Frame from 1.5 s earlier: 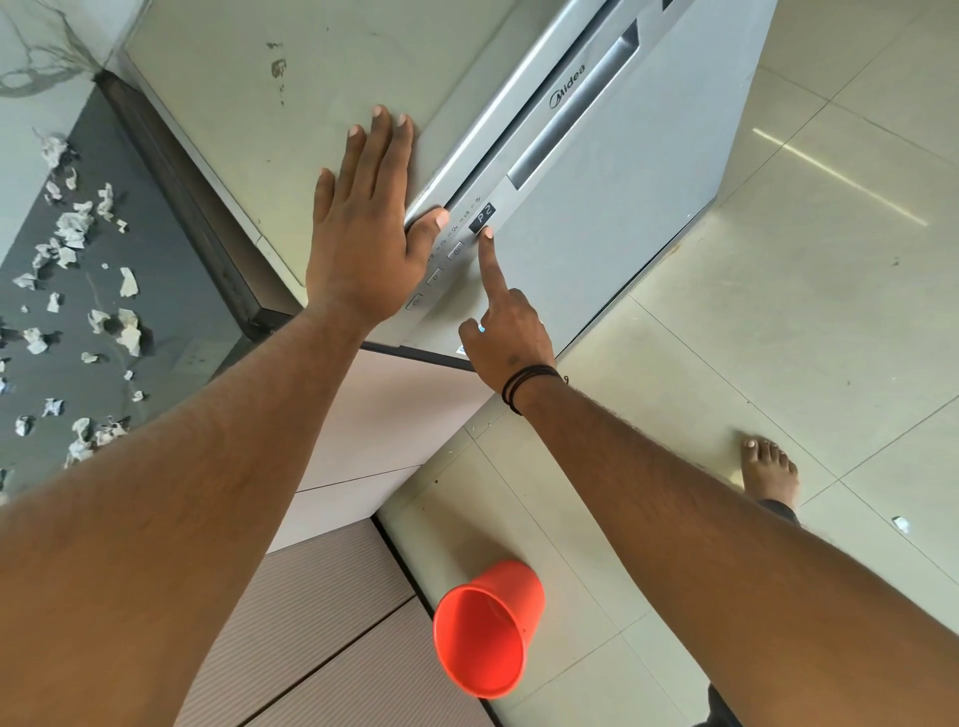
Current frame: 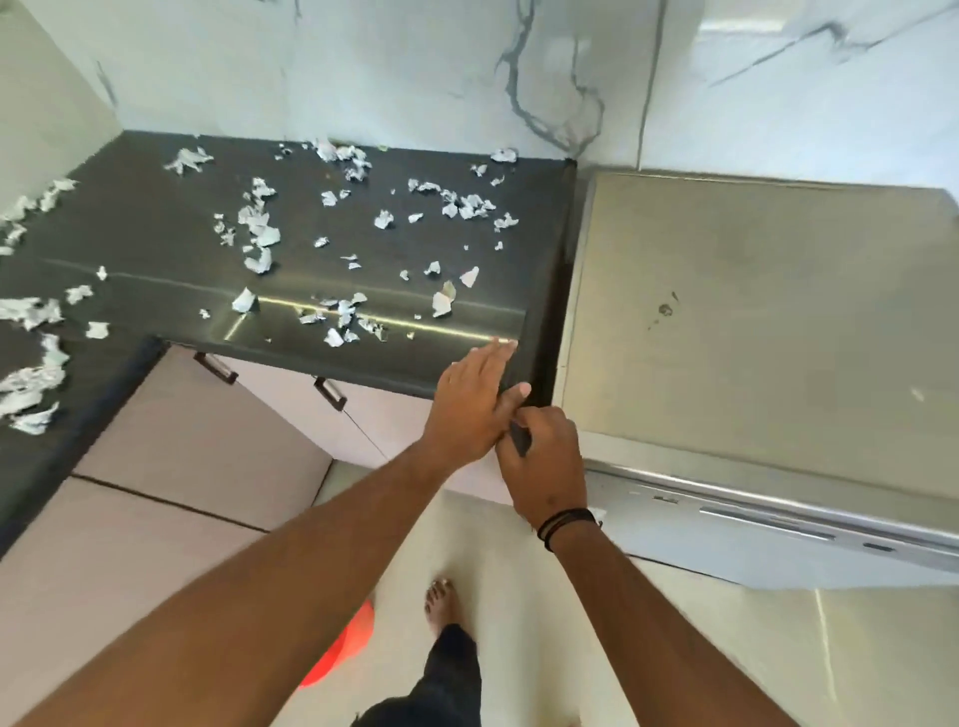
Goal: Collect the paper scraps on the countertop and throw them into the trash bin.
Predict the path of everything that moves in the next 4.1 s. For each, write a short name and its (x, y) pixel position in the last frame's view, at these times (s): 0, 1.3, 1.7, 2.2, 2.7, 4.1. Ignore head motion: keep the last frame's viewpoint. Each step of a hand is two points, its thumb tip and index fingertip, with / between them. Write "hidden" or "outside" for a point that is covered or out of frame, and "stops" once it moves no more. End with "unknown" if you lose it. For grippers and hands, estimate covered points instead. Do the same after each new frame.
pile of white paper scraps: (342, 316) (342, 316) (339, 300) (321, 276) (336, 269) (334, 243)
left hand: (522, 381)/(507, 348) (363, 313)/(365, 293) (324, 331)/(328, 319) (256, 303)/(267, 284) (198, 291)/(200, 271) (308, 320)/(312, 294)
right hand: (502, 430)/(506, 426) (374, 324)/(377, 292) (334, 333)/(330, 304) (306, 314)/(303, 286) (265, 311)/(265, 290) (330, 290)/(330, 266)

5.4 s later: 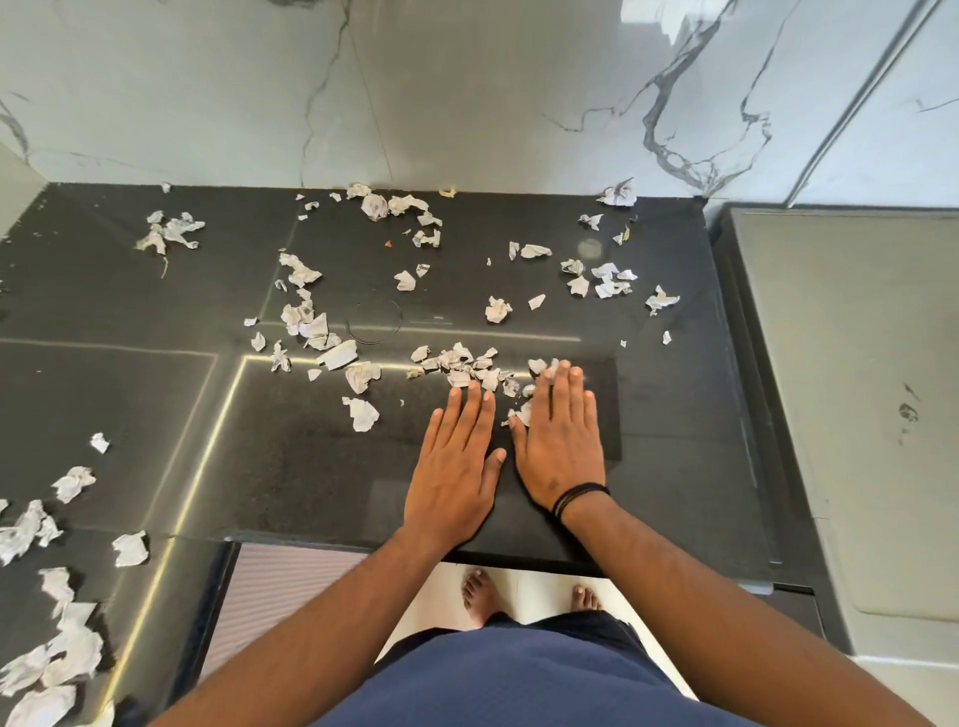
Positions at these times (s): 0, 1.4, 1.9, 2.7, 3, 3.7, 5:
bunch of small paper scraps: (602, 279) (602, 279) (602, 279) (545, 278) (529, 279) (525, 275) (495, 290)
left hand: (495, 449)/(484, 395) (569, 413)/(545, 366) (651, 445)/(617, 372) (623, 385)/(576, 328) (602, 354)/(550, 313) (606, 360)/(555, 313) (578, 363)/(548, 337)
right hand: (518, 416)/(553, 372) (565, 355)/(572, 324) (630, 307)/(666, 284) (630, 265)/(665, 244) (547, 275)/(555, 252) (575, 236)/(592, 212) (526, 274)/(531, 252)

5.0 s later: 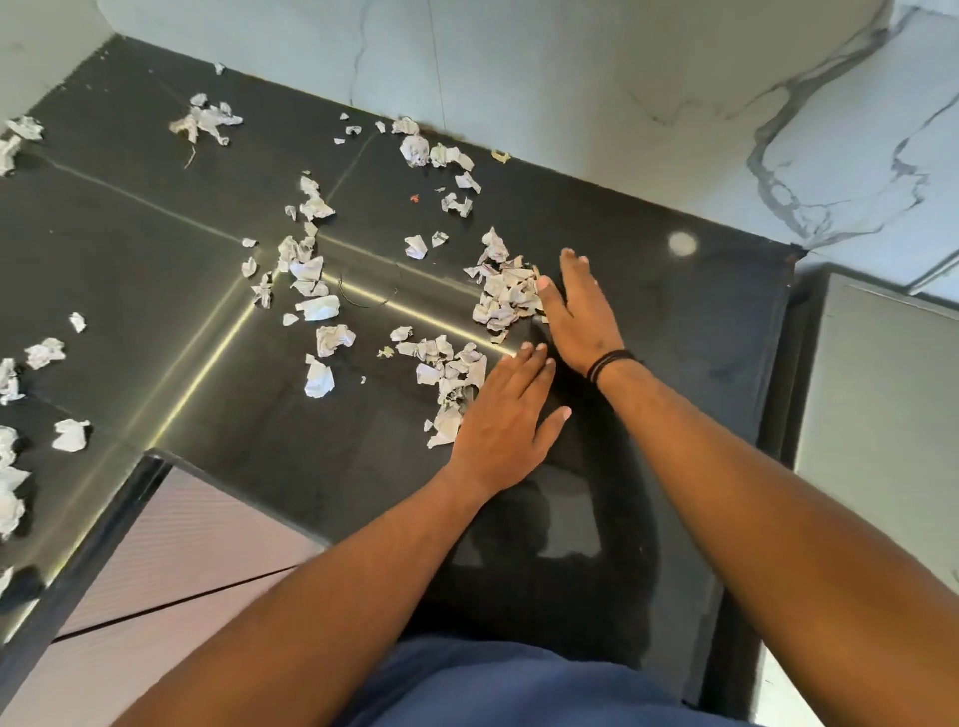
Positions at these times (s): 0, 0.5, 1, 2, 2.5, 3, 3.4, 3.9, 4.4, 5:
pile of white paper scraps: (447, 375) (408, 342) (391, 334) (311, 302) (292, 285) (269, 279) (270, 286) (279, 273) (274, 282) (239, 266)
bunch of small paper scraps: (506, 288) (462, 274) (456, 285) (456, 285) (455, 283) hidden hidden hidden hidden hidden
left hand: (563, 403)/(544, 361) (474, 431)/(452, 363) (378, 419)/(372, 367) (285, 350)/(256, 306) (292, 351)/(263, 305) (252, 324)/(226, 289) (262, 327)/(232, 288) (278, 336)/(241, 289) (221, 316)/(196, 288) (244, 339)/(208, 295)
right hand: (543, 283)/(563, 256) (453, 320)/(479, 284) (412, 387)/(460, 344) (300, 378)/(322, 327) (431, 309)/(499, 295) (274, 350)/(297, 300) (465, 236)/(526, 229) (278, 301)/(309, 262) (254, 379)/(297, 327) (283, 310)/(333, 273)

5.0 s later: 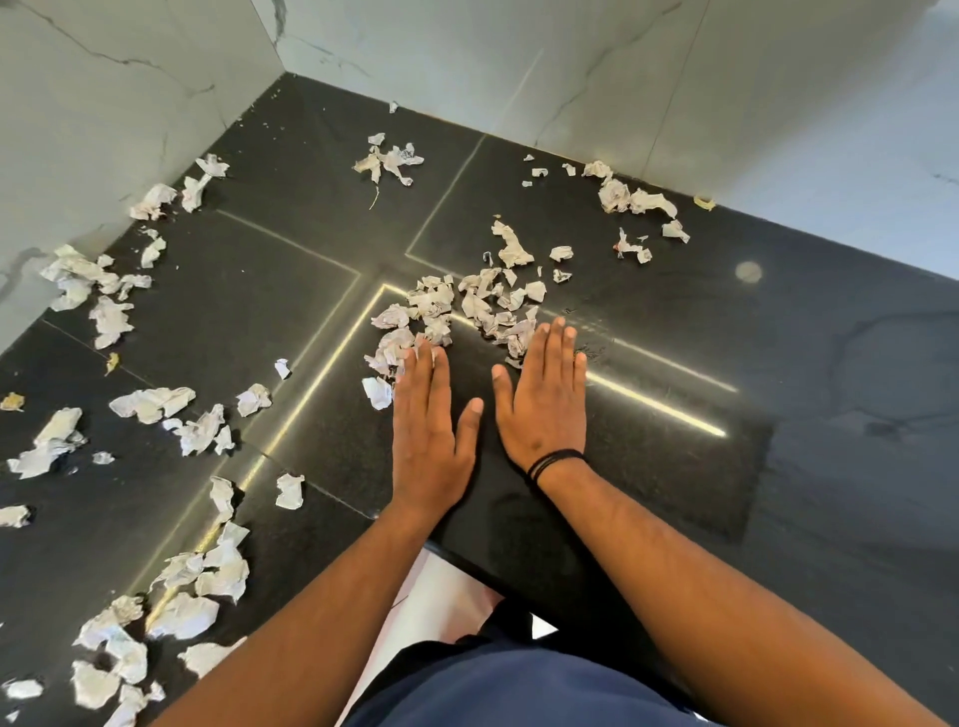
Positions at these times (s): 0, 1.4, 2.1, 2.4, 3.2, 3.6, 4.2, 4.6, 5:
pile of white paper scraps: (450, 318) (414, 335) stops
bunch of crumpled paper scraps: (631, 199) (631, 199) (631, 199) (631, 199) (585, 175) (553, 173) (509, 204) (451, 251) (451, 251)
left hand: (472, 399)/(434, 351) (529, 389)/(516, 344) (562, 342)/(530, 288) (566, 341)/(527, 284) (558, 334)/(505, 271) (552, 335)/(501, 271) (535, 334)/(497, 271) (532, 333)/(485, 268) (534, 334)/(487, 269)
right hand: (504, 367)/(548, 328) (484, 299)/(504, 262) (548, 255)/(575, 229) (643, 205)/(670, 191) (594, 190)/(604, 179) (520, 235)/(527, 207) (502, 205)/(511, 195) (488, 178)/(500, 159) (475, 195)/(486, 181)

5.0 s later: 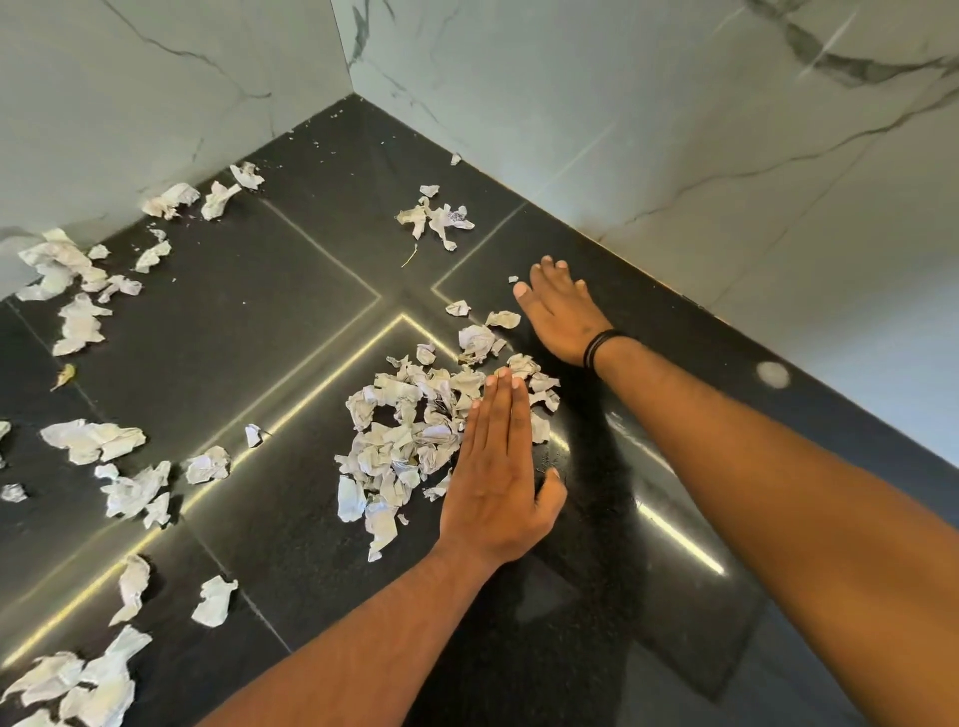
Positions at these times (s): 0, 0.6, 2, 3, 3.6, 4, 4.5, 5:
paper scraps with a thin strand: (435, 219) (435, 219) (434, 223) (445, 341) (426, 347) stops
left hand: (552, 471)/(516, 384) (553, 471)/(522, 386) (485, 218)/(470, 191) (493, 272)/(500, 263) (490, 179)/(456, 146) (449, 250)/(458, 230) (314, 244)/(281, 216) (310, 239)/(271, 207)
right hand: (521, 286)/(537, 268) (545, 286)/(523, 276) (512, 248)/(516, 238) (513, 246)/(516, 230) (511, 243)/(516, 227) (513, 244)/(515, 231) (452, 224)/(466, 193) (357, 169)/(384, 131)

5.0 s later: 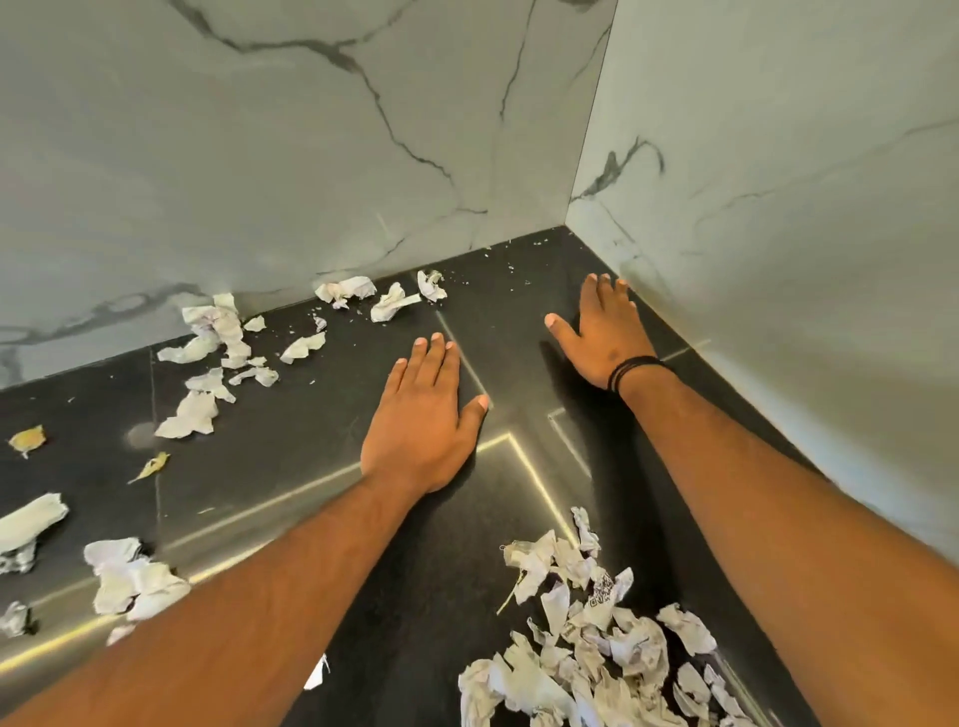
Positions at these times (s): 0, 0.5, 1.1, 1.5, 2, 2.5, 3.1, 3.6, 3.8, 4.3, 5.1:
few large crumpled paper scraps: (384, 295) (384, 295) (384, 295) (384, 295) (384, 295) (358, 305) (355, 309) (387, 389) (388, 404) (395, 427) (380, 451)
left hand: (479, 389)/(447, 336) (466, 392)/(425, 322) (456, 388)/(417, 321) (458, 391)/(419, 320) (456, 388)/(418, 320) (441, 394)/(405, 314) (399, 287)/(379, 263) (411, 360)/(407, 341) (371, 311)/(374, 294) (375, 348)/(377, 322) (358, 334)/(346, 292)
right hand: (555, 316)/(595, 280) (494, 312)/(515, 277) (498, 274)/(530, 243) (487, 263)/(518, 236) (512, 255)/(554, 233) (437, 311)/(428, 302) (420, 322)/(432, 295) (433, 315)/(432, 300) (437, 316)/(433, 303) (429, 312)/(430, 298) (377, 366)/(357, 348)

